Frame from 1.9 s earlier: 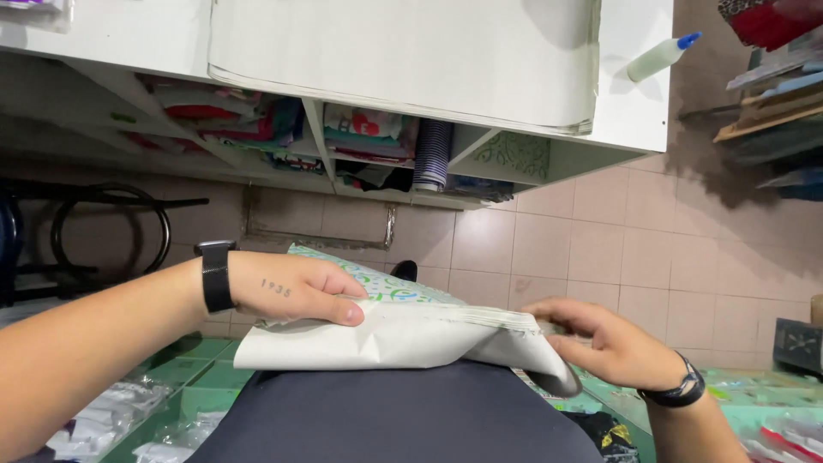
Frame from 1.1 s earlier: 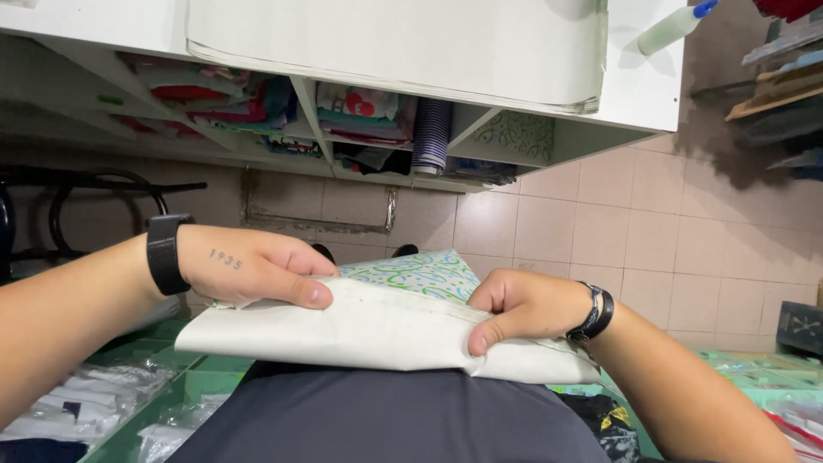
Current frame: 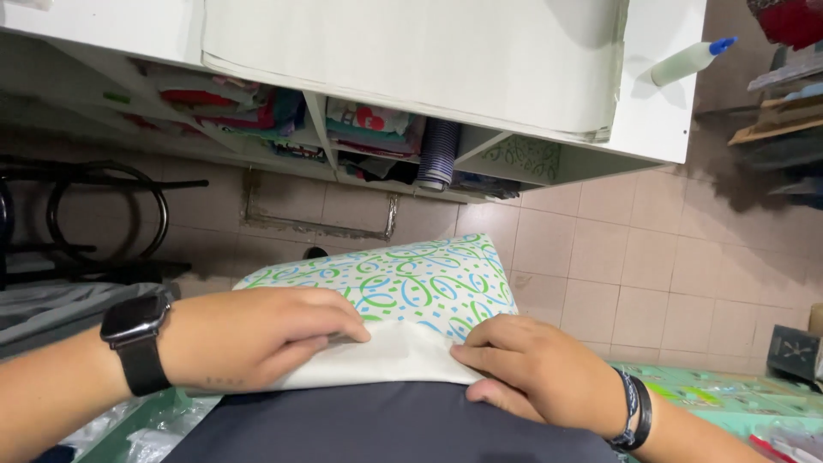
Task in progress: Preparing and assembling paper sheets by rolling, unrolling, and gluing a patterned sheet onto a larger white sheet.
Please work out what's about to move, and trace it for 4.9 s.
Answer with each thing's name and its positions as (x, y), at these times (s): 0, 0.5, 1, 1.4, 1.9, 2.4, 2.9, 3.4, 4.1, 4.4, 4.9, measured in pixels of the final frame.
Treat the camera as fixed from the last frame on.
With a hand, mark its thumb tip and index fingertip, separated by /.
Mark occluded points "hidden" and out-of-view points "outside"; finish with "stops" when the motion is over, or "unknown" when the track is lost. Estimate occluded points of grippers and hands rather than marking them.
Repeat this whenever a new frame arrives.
stack of green and blue patterned wrapping paper with white backs: (396, 324) (411, 295) (408, 290) (392, 311) (365, 312) (347, 318) (361, 317) (360, 321) (350, 308) (360, 300) (350, 309)
left hand: (327, 341)/(364, 339) (394, 334)/(377, 324) (382, 299)/(359, 305) (379, 310)/(333, 339) (352, 336)/(312, 352) (324, 381)/(298, 353) (313, 386)/(290, 361) (334, 370)/(318, 359) (304, 349)/(307, 346) (320, 318)/(318, 306) (327, 352)/(313, 347)
right hand: (475, 391)/(453, 351) (434, 333)/(439, 318) (433, 294)/(460, 293) (416, 307)/(449, 323) (463, 319)/(461, 296) (486, 310)/(481, 282) (503, 316)/(494, 278) (444, 320)/(425, 292) (426, 297)/(419, 287) (438, 309)/(432, 308) (413, 304)/(419, 283)

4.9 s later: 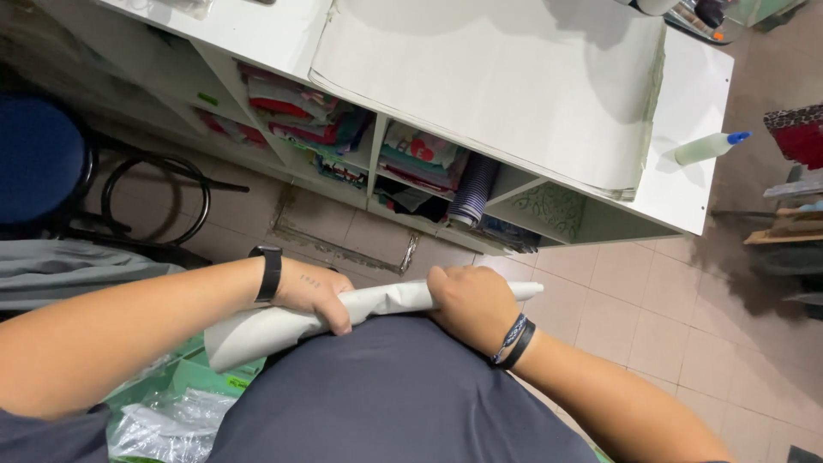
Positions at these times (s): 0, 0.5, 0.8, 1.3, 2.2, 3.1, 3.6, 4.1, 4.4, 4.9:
stack of green and blue patterned wrapping paper with white backs: (379, 301) (392, 305) (395, 322) (375, 326) (363, 327) (392, 280) (389, 267) (402, 270) (406, 281) (405, 290)
left hand: (352, 334)/(339, 329) (348, 311)/(346, 301) (336, 331)/(336, 329) (316, 321)/(322, 309) (307, 341)/(308, 331) (329, 286)/(327, 273) (337, 286)/(329, 279) (334, 260)/(328, 241) (334, 281)/(331, 268) (330, 282)/(324, 268)
right hand: (435, 310)/(445, 291) (457, 335)/(458, 336) (463, 353)/(462, 353) (438, 371)/(436, 366) (424, 360)/(432, 349) (466, 325)/(471, 319) (477, 287)/(487, 278) (481, 325)/(485, 323) (488, 327)/(493, 321) (477, 334)/(486, 321)

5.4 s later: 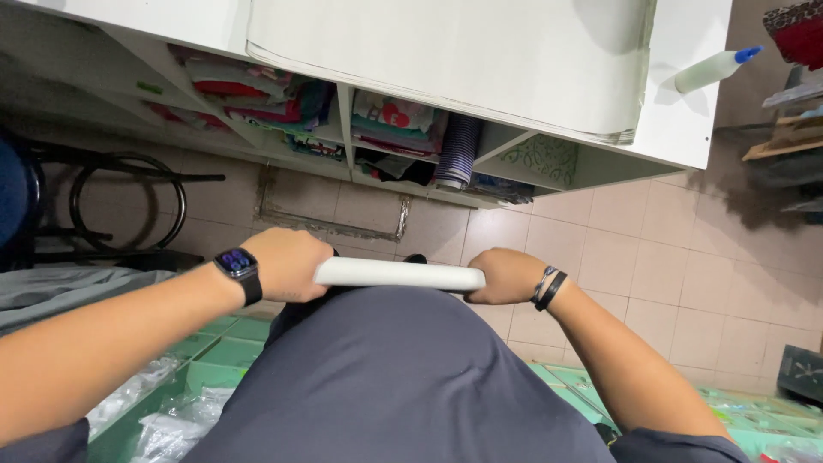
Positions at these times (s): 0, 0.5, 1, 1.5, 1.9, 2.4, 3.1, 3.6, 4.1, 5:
stack of green and blue patterned wrapping paper with white backs: (392, 274) (398, 271) (379, 261) (358, 184) (415, 96) (379, 36) outside (477, 10) outside outside
left hand: (326, 285)/(314, 274) (341, 286)/(337, 270) (322, 291)/(320, 284) (263, 268)/(318, 256) (172, 248)/(249, 214) (203, 55)/(263, 23) outside outside (451, 51)/(459, 34) outside
right hand: (473, 299)/(473, 289) (462, 299)/(461, 287) (441, 274)/(443, 253) (466, 192)/(589, 116) (452, 204)/(459, 174) (496, 131)/(508, 109) (616, 27)/(623, 22) (614, 12)/(621, 9) outside (631, 47)/(632, 50)

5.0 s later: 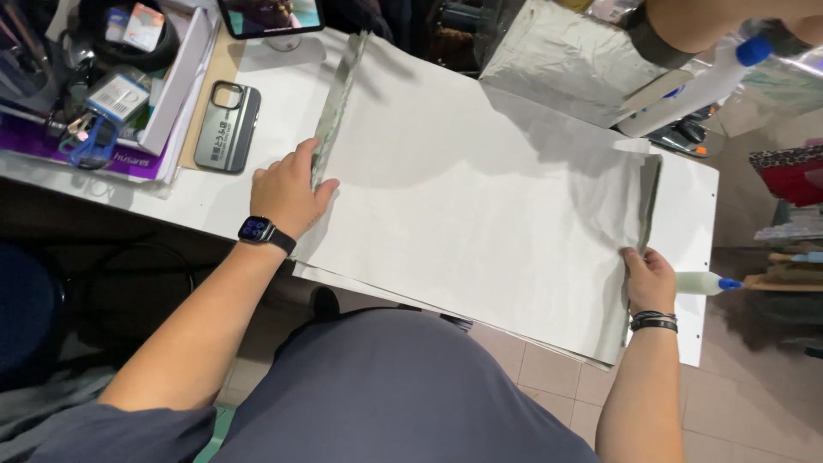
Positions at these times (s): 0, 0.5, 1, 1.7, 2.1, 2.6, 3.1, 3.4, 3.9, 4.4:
stack of green and blue patterned wrapping paper with white backs: (473, 206) (479, 212) (485, 203) (515, 207) (511, 206) (494, 219) (516, 237) (511, 241) (494, 217) (460, 194)
left hand: (333, 182)/(314, 147) (329, 174)/(319, 204) (336, 192)/(306, 213) (370, 235)/(366, 235) (385, 260)/(385, 268) (364, 204)/(373, 223) (392, 271)/(349, 235) (374, 265)/(339, 239) (354, 210)/(345, 157) (322, 146)/(323, 130)
right hand: (628, 251)/(629, 251) (639, 248)/(643, 247) (641, 255)/(660, 257) (378, 304)/(399, 262) (368, 311)/(384, 300) (378, 346)/(378, 339) (383, 409)/(391, 371) (410, 411)/(434, 377) (417, 362)/(439, 340) (521, 335)/(539, 339)

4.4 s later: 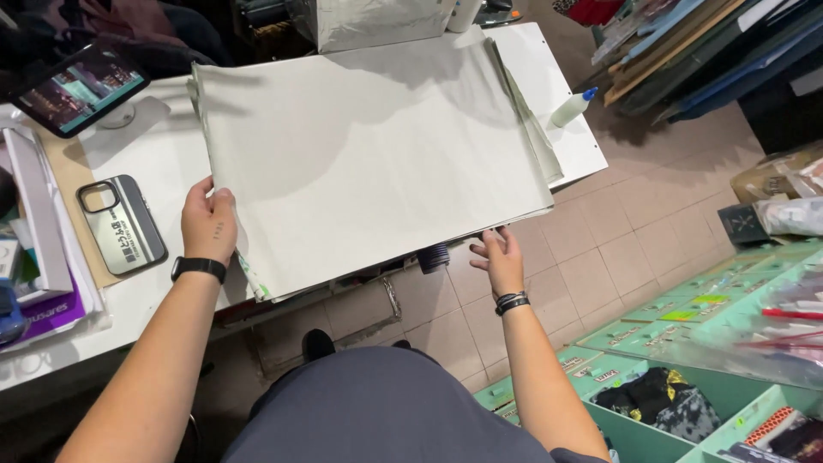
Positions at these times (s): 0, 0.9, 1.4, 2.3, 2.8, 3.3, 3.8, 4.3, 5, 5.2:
stack of green and blue patterned wrapping paper with white backs: (366, 161) (373, 155) (379, 144) stops
white glue bottle with blue cap: (570, 109) (570, 109) (570, 109) (533, 103) (368, 210) (270, 254) (260, 266) (274, 265) (251, 272) (257, 270)
left hand: (224, 192)/(213, 180) (222, 189)/(216, 182) (305, 175)/(294, 157) (305, 235)/(295, 228) (262, 271)/(258, 258) (261, 284)/(257, 260) stops
right hand: (486, 234)/(500, 230) (530, 174)/(533, 197) (563, 129)/(570, 121) (521, 118)/(531, 98) (364, 212)/(358, 200) (258, 274)/(261, 249) (251, 292)/(255, 260) (265, 287)/(270, 257) (243, 297)/(247, 270) (248, 296)/(253, 268)

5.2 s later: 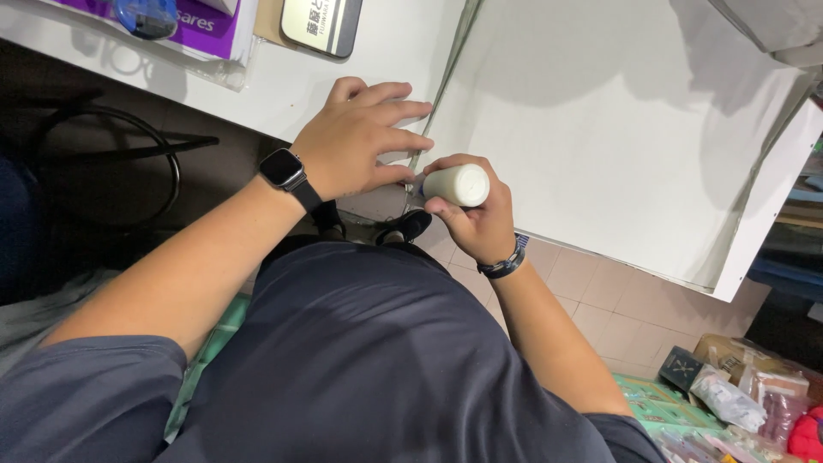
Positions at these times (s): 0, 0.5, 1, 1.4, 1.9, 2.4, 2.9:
white glue bottle with blue cap: (455, 185) (484, 193) (454, 182) (468, 188) (512, 202) (554, 219) (604, 235)
left hand: (415, 177)/(428, 152) (413, 176)/(427, 152) (413, 176)/(428, 151) (415, 177)/(428, 152) (413, 173)/(425, 153) (408, 160)/(426, 152) (419, 158)/(419, 155)
right hand: (427, 204)/(440, 170) (456, 206)/(468, 177) (425, 200)/(436, 167) (438, 204)/(450, 175) (483, 213)/(495, 189) (521, 226)/(533, 204) (572, 239)/(581, 221)

